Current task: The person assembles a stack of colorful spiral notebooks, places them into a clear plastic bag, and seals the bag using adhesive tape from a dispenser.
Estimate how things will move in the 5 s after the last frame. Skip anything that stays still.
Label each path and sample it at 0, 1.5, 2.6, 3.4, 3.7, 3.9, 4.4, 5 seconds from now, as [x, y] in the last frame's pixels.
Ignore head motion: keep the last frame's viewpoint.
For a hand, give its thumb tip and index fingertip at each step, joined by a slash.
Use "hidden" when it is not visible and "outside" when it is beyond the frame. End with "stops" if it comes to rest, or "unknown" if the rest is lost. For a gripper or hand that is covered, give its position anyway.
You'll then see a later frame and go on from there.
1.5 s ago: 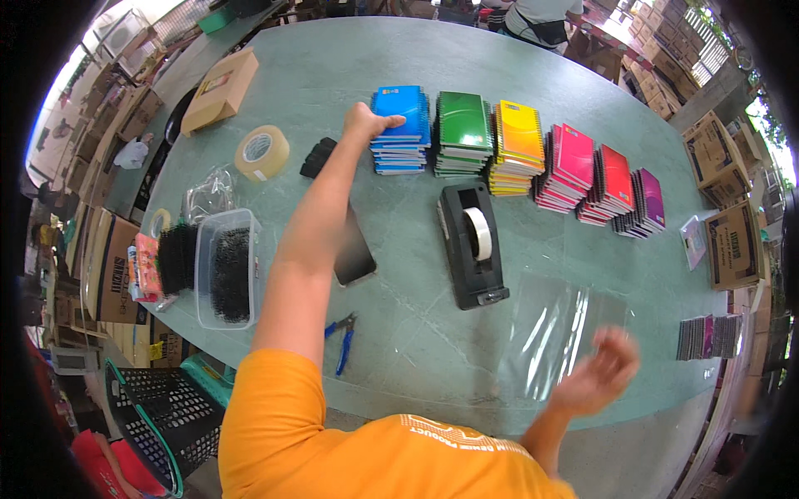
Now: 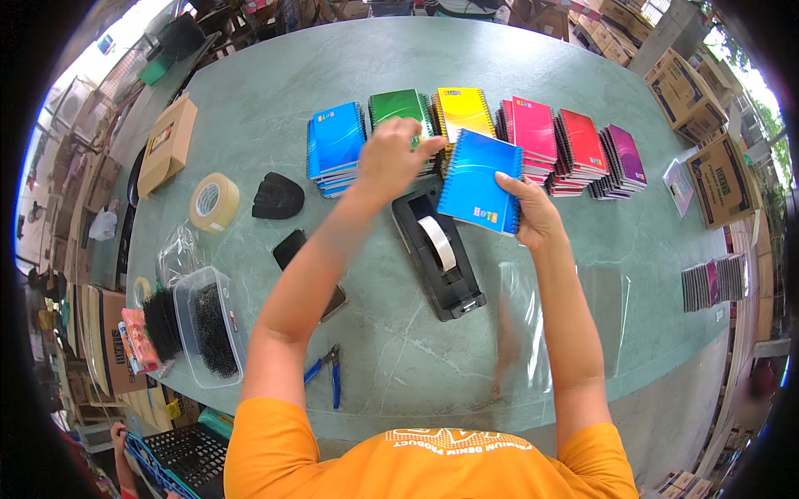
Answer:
stack of colorful spiral notebooks: [482, 182] [526, 241] [549, 254] [581, 274] [614, 270] [620, 272] [623, 275] [616, 314]
left hand: [442, 152]/[421, 142] [472, 147]/[472, 135] [551, 189]/[549, 181] [601, 236]/[602, 218] [617, 178]/[612, 143] [618, 175]/[617, 158] [625, 165]/[619, 152] [584, 330]/[630, 317]
right hand: [497, 173]/[488, 170] [542, 230]/[523, 229] [578, 243]/[554, 236] [602, 267]/[585, 256] [631, 266]/[617, 258] [639, 264]/[623, 256] [641, 266]/[629, 264] [630, 291]/[602, 290]

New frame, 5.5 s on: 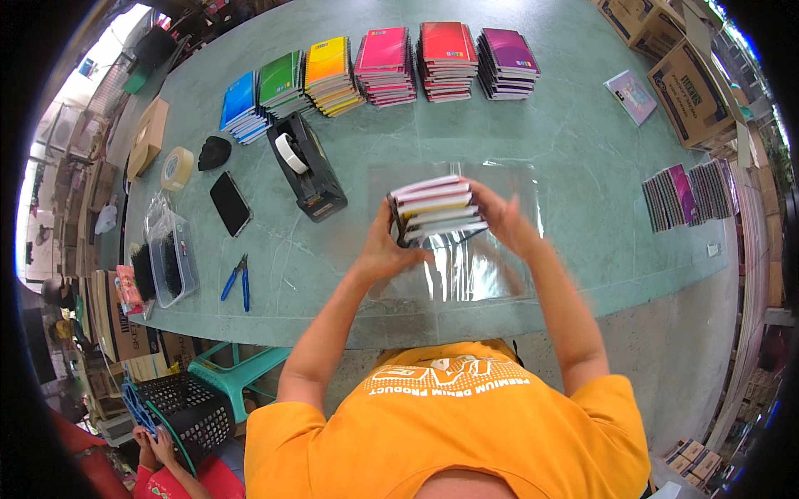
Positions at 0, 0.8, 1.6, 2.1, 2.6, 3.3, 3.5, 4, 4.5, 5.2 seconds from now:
stack of colorful spiral notebooks: [437, 211] [454, 236] [472, 248] [458, 222] stops
left hand: [434, 252]/[412, 199] [449, 261]/[428, 218] [457, 270]/[446, 225] [464, 254]/[455, 233] [461, 237]/[434, 231] [486, 339]/[488, 325] [517, 301]/[503, 297] [516, 282]/[505, 278] [515, 281]/[503, 280] [501, 291]/[494, 287]
right hand: [467, 218]/[454, 178] [438, 267]/[467, 208] [454, 269]/[478, 224] [460, 222]/[476, 244] [458, 223]/[484, 251] [553, 210]/[544, 235] [563, 218]/[553, 238] [555, 255]/[547, 269] [545, 254]/[538, 269] [517, 273]/[521, 278]

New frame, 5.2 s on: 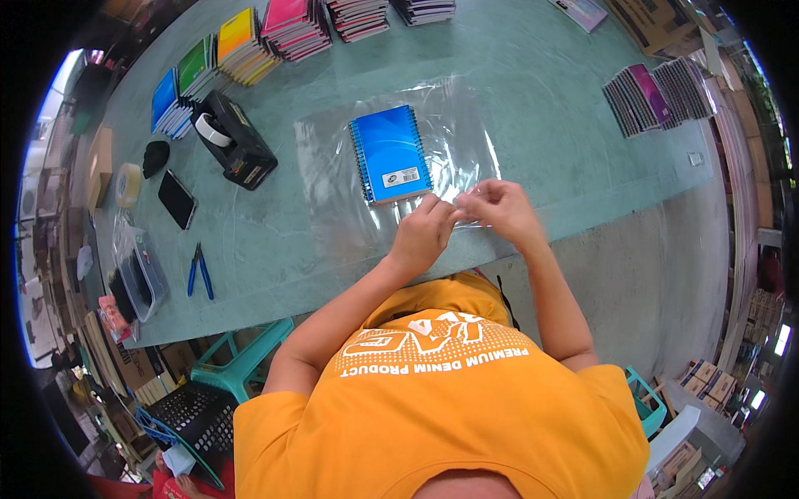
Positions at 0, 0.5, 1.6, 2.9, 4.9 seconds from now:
left hand: [456, 218]/[447, 215] [444, 212]/[433, 205] [365, 122]/[370, 105] [399, 184]/[387, 181] [396, 148]/[376, 145]
right hand: [471, 196]/[478, 201] [431, 158]/[444, 155] [397, 190]/[391, 152] [396, 193]/[368, 142] [396, 175]/[388, 110]

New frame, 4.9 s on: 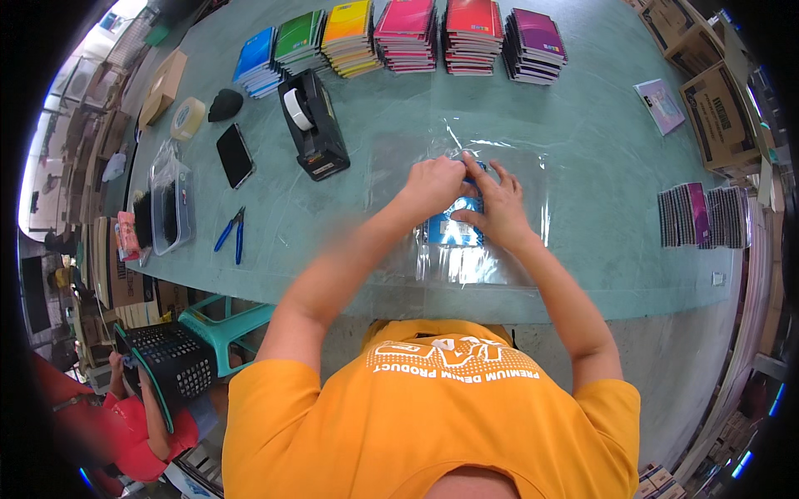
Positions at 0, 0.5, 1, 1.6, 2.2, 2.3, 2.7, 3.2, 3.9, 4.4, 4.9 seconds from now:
left hand: [466, 193]/[449, 183] [433, 221]/[418, 170] [425, 255]/[448, 238] [446, 253]/[479, 194] [418, 194]/[432, 187] [439, 193]/[449, 187] [453, 202]/[462, 196] [440, 225]/[433, 184] [433, 233]/[444, 213] [316, 139]/[308, 138] [311, 180]/[309, 190]
right hand: [457, 217]/[472, 156] [470, 236]/[486, 175] [446, 155]/[442, 144] [475, 219]/[498, 204] [471, 232]/[462, 213] [470, 233]/[460, 215] [468, 233]/[464, 213] [463, 234]/[467, 222] [464, 233]/[462, 218] [459, 225]/[457, 218] [457, 221]/[447, 189]

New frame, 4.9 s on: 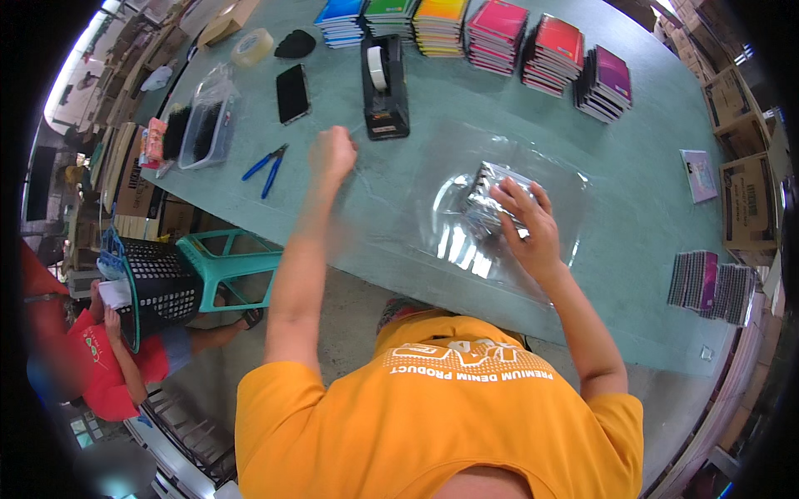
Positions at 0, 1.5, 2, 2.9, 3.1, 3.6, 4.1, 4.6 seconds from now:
left hand: [372, 137]/[366, 147] [492, 150]/[485, 137] [453, 242]/[482, 227] [487, 171]/[503, 168] [455, 196]/[471, 184] [463, 209]/[487, 185] [474, 211]/[485, 154] [484, 191]/[493, 170]
right hand: [505, 217]/[509, 182] [534, 170]/[524, 152] [506, 230]/[512, 200] [498, 227]/[491, 206] [501, 233]/[496, 207] [495, 228]/[496, 206] [492, 220]/[499, 206] [502, 199]/[510, 181]

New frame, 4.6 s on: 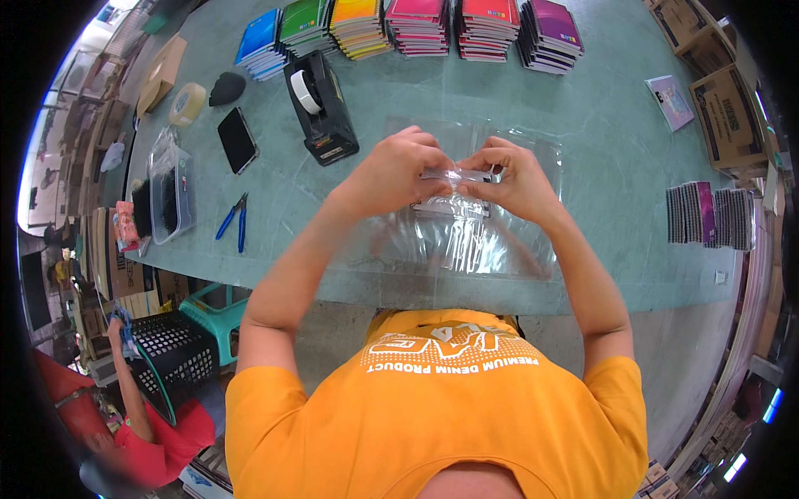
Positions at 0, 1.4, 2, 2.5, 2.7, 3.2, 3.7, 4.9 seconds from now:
stack of colorful spiral notebooks: [451, 193] [446, 195] [442, 194] [529, 195] [684, 218] [686, 208] stops
clear plastic wrapping bag: [452, 187] [446, 195] [442, 194] [529, 195] [684, 221] [686, 208] stops
blue spiral notebook: [257, 35] [257, 35] [257, 35] [257, 35] [257, 35] [257, 35] [260, 37] [400, 53]
green spiral notebook: [303, 16] [303, 16] [303, 16] [303, 16] [303, 16] [303, 16] [303, 16] [382, 63]
left hand: [440, 192]/[443, 168] [318, 163]/[322, 173] [439, 217]/[425, 226] [513, 221]/[548, 166] [664, 224]/[697, 205] [608, 269]/[632, 260] [262, 39]/[251, 48] [328, 38]/[321, 21]
right hand: [461, 195]/[465, 173] [453, 215]/[431, 189] [445, 231]/[429, 185] [572, 165]/[543, 169] [656, 266]/[646, 255] [620, 322]/[621, 316] [555, 191]/[553, 184] [394, 57]/[393, 56]

